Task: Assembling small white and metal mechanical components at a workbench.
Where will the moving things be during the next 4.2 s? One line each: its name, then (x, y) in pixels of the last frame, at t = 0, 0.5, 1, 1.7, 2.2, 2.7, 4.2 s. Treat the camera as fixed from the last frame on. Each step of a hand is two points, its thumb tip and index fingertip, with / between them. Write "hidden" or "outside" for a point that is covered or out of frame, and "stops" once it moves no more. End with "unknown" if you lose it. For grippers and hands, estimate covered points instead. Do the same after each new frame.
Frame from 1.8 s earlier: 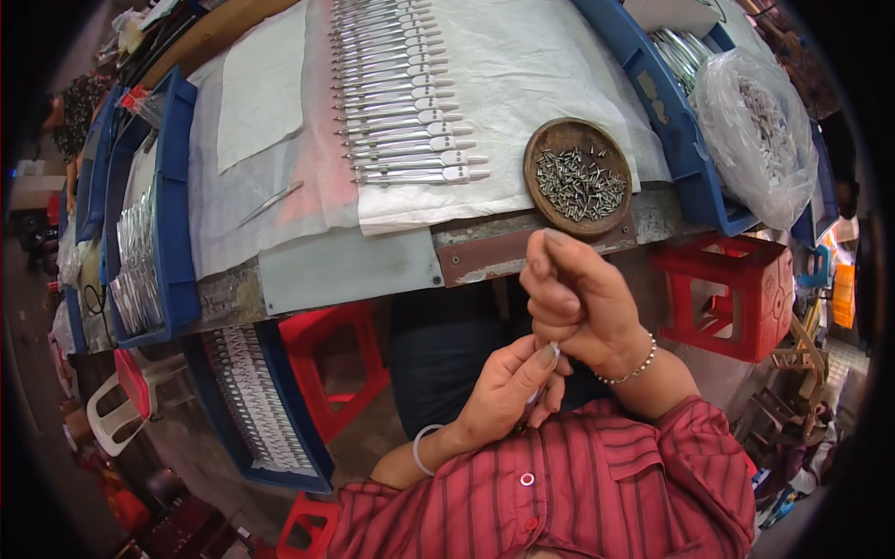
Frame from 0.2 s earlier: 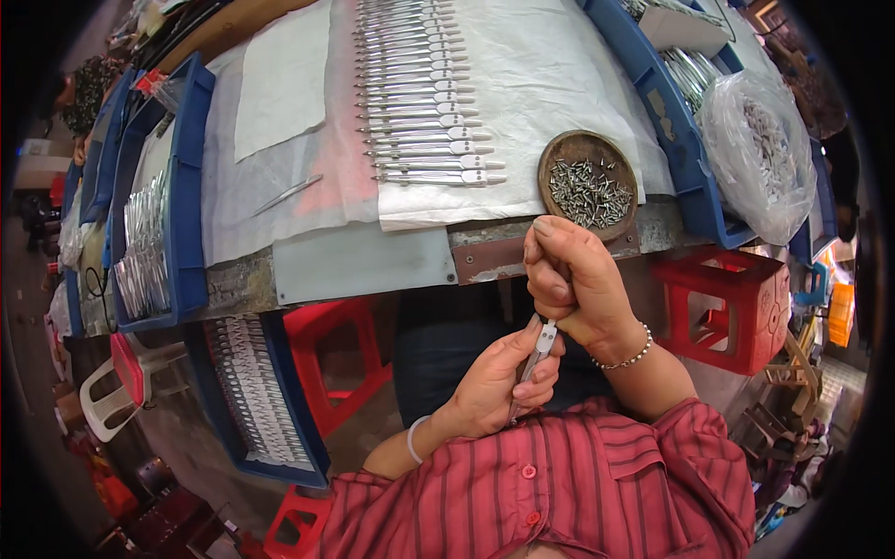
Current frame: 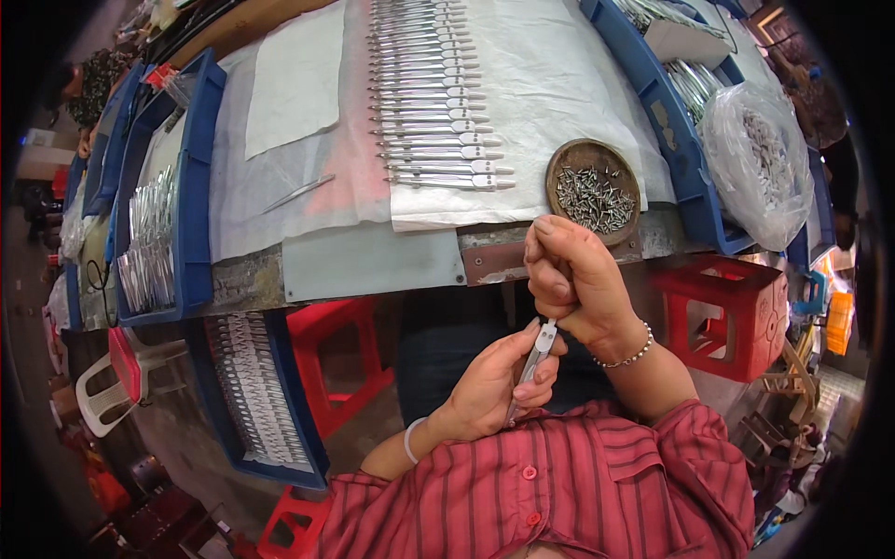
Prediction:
metal drawing compass with white cap: (531, 366) (521, 363) (500, 354) (445, 150) (400, 17) outside outside
left hand: (529, 324)/(558, 348) (514, 324)/(547, 340) (503, 323)/(528, 302) (508, 328)/(539, 319) (471, 326)/(458, 301) (487, 311)/(470, 285) (468, 370)/(462, 330)
right hand: (546, 222)/(540, 251) (533, 225)/(521, 247) (547, 283)/(539, 275) (513, 390)/(518, 367) outside outside (605, 314)/(621, 290)

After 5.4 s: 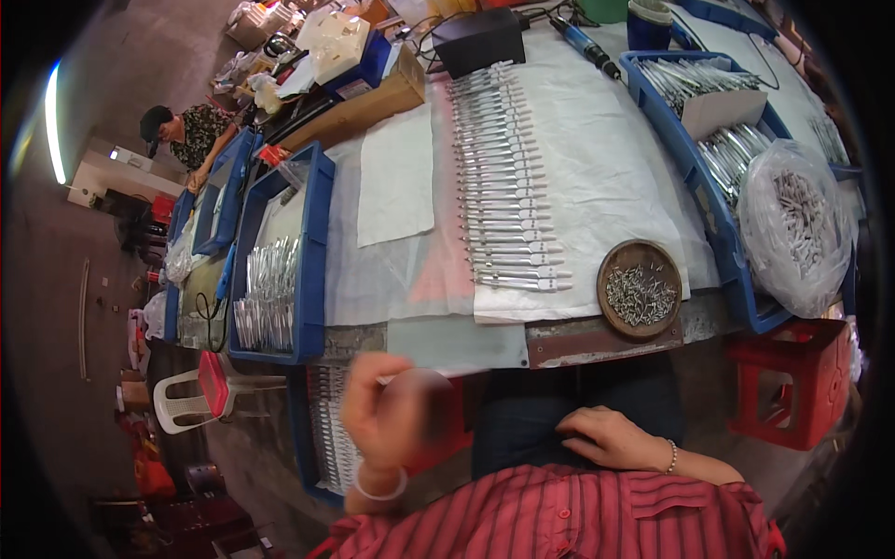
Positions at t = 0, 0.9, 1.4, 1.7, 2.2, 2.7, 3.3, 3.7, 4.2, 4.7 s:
slim metal compass leg: hidden (572, 433) (573, 441) (582, 440) (588, 440) (592, 439) (595, 438) (596, 429) stops
left hand: (403, 375)/(403, 362) (570, 453)/(570, 446) (571, 439)/(579, 439) (580, 435)/(588, 437) (587, 435)/(592, 436) (589, 434)/(594, 437) (589, 443)/(594, 443) (598, 450)/(588, 442) (601, 447)/(590, 441) (603, 443)/(595, 434)
right hand: (571, 448)/(565, 429) (576, 420)/(572, 421) (578, 411)/(576, 420) (585, 409)/(584, 418) (590, 408)/(588, 416) (592, 410)/(590, 418) (596, 418)/(593, 422) (603, 412)/(592, 413) stops

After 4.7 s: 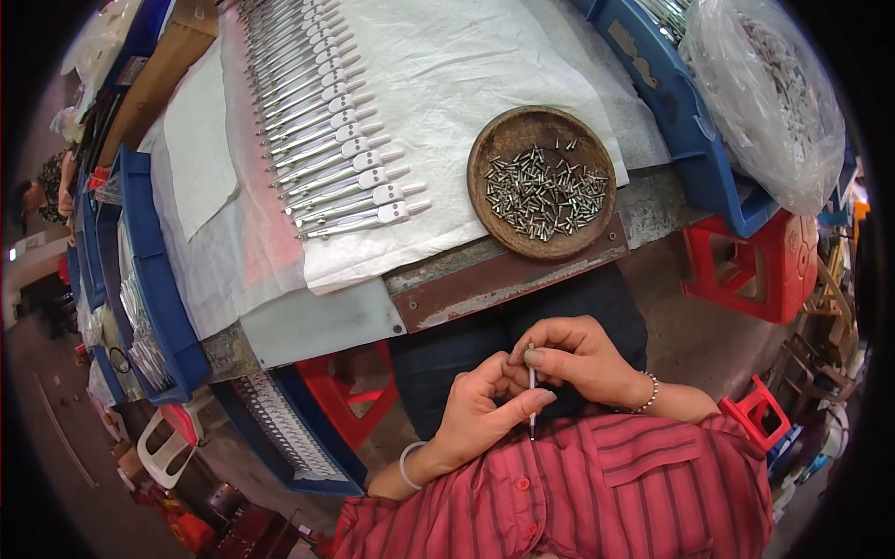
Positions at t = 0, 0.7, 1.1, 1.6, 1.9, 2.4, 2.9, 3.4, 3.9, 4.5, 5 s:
slim metal compass leg: (533, 386) (531, 389) (527, 394) (529, 402) (529, 398) (529, 395) (524, 394) (520, 397) (519, 385) (524, 378) (463, 355)
left hand: (546, 394)/(532, 379) (543, 398)/(530, 385) (538, 400)/(534, 385) (532, 397)/(539, 393) (530, 396)/(541, 391) (529, 391)/(542, 386) (525, 389)/(538, 387) (518, 387)/(533, 387) (516, 383)/(529, 377) (512, 388)/(523, 374) (466, 349)/(482, 339)
right hand: (531, 353)/(517, 359) (529, 358)/(515, 363) (525, 363)/(516, 371) (527, 366)/(520, 372) (524, 365)/(520, 370) (523, 362)/(521, 367) (517, 359)/(517, 369) (510, 360)/(511, 368) (519, 356)/(515, 357) (553, 356)/(542, 352) (444, 298)/(444, 306)

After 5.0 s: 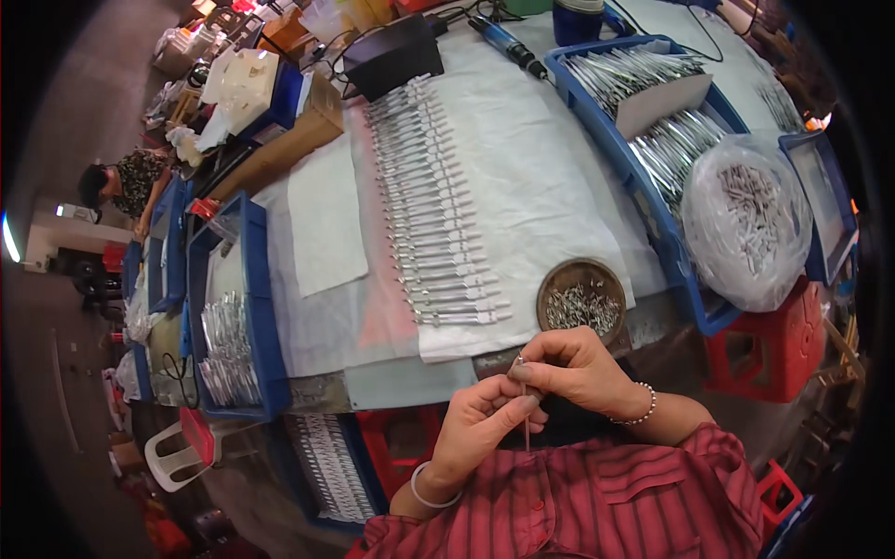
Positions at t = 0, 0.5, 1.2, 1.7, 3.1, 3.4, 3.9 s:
slim metal compass leg: (526, 402) (536, 339) (548, 342) (554, 352) (561, 386) (556, 361) (486, 393)
left hand: (527, 400)/(536, 397) (535, 330)/(543, 336) (548, 335)/(554, 341) (553, 348)/(559, 353) (559, 377)/(568, 380) (540, 370)/(552, 364) (442, 379)/(468, 376)
right hand: (522, 368)/(519, 374) (528, 294)/(525, 310) (540, 298)/(536, 314) (548, 307)/(544, 321) (554, 342)/(554, 354) (575, 337)/(567, 340) (680, 222)/(672, 212)

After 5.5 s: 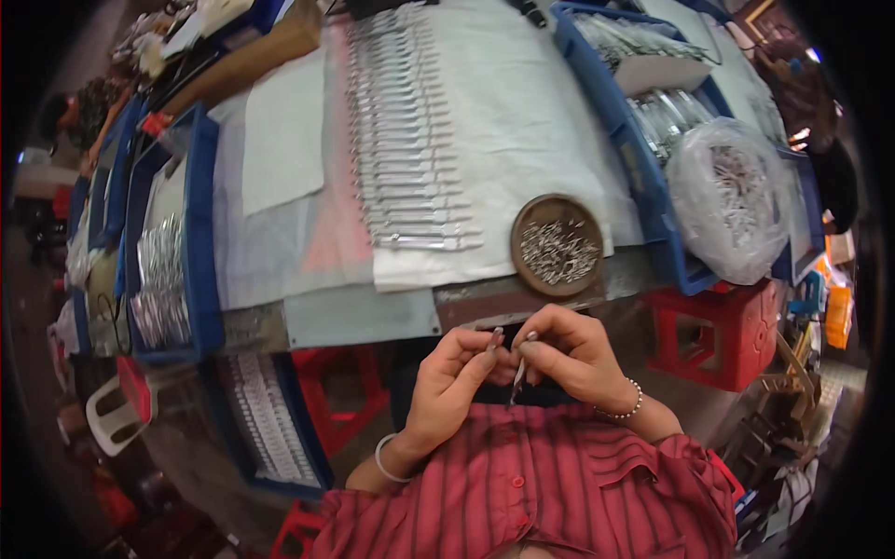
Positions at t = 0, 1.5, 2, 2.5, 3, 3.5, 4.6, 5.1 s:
slim metal compass leg: (494, 344) (508, 403) (510, 387) (508, 386) (511, 379) (524, 389) (527, 392) (531, 401)
metal compass leg with screw: (520, 370) (513, 405) (515, 389) (513, 389) (515, 381) (529, 391) (531, 394) (535, 402)
left hand: (490, 354)/(497, 342) (511, 390)/(506, 389) (517, 357)/(518, 360) (517, 359)/(517, 361) (504, 345)/(524, 366) (535, 368)/(541, 385) (532, 379)/(540, 395) (535, 388)/(545, 403)
right hand: (527, 348)/(523, 343) (513, 373)/(520, 375) (513, 336)/(524, 352) (515, 334)/(523, 346) (525, 349)/(529, 362) (592, 402)/(585, 371) (793, 424)/(802, 445) unknown

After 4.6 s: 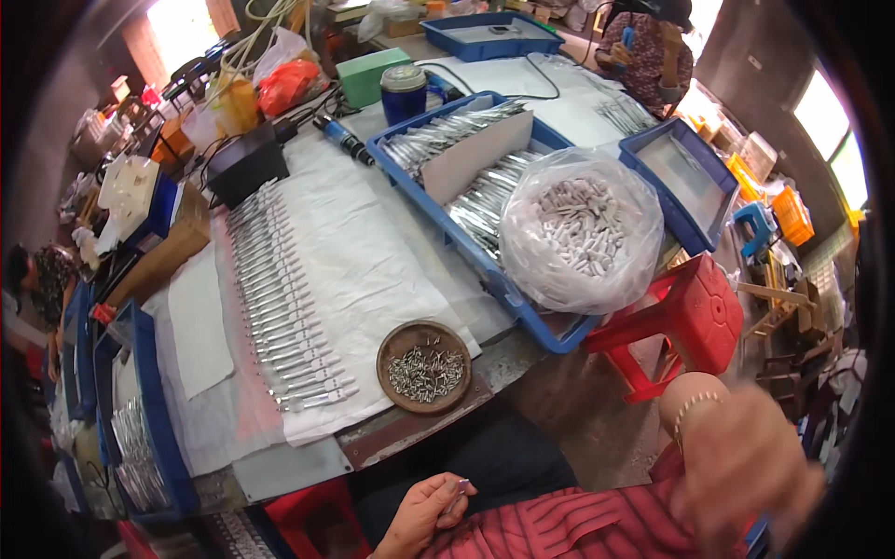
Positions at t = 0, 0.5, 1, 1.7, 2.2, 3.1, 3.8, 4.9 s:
slim metal compass leg: (456, 495) (464, 501) (470, 495) (470, 486) (464, 487) hidden (436, 493) (431, 501)
metal compass leg with screw: (460, 495) (468, 500) (474, 496) (475, 487) (468, 488) hidden (439, 494) (436, 502)
white plastic compass cap: hidden hidden hidden hidden hidden (558, 298) (461, 426) (430, 457)
left hand: (455, 482)/(471, 493) (462, 489)/(480, 498) (470, 485)/(486, 494) (469, 472)/(483, 484) (463, 473)/(478, 484) (425, 462)/(439, 473) (427, 473)/(447, 487) (416, 477)/(449, 489)

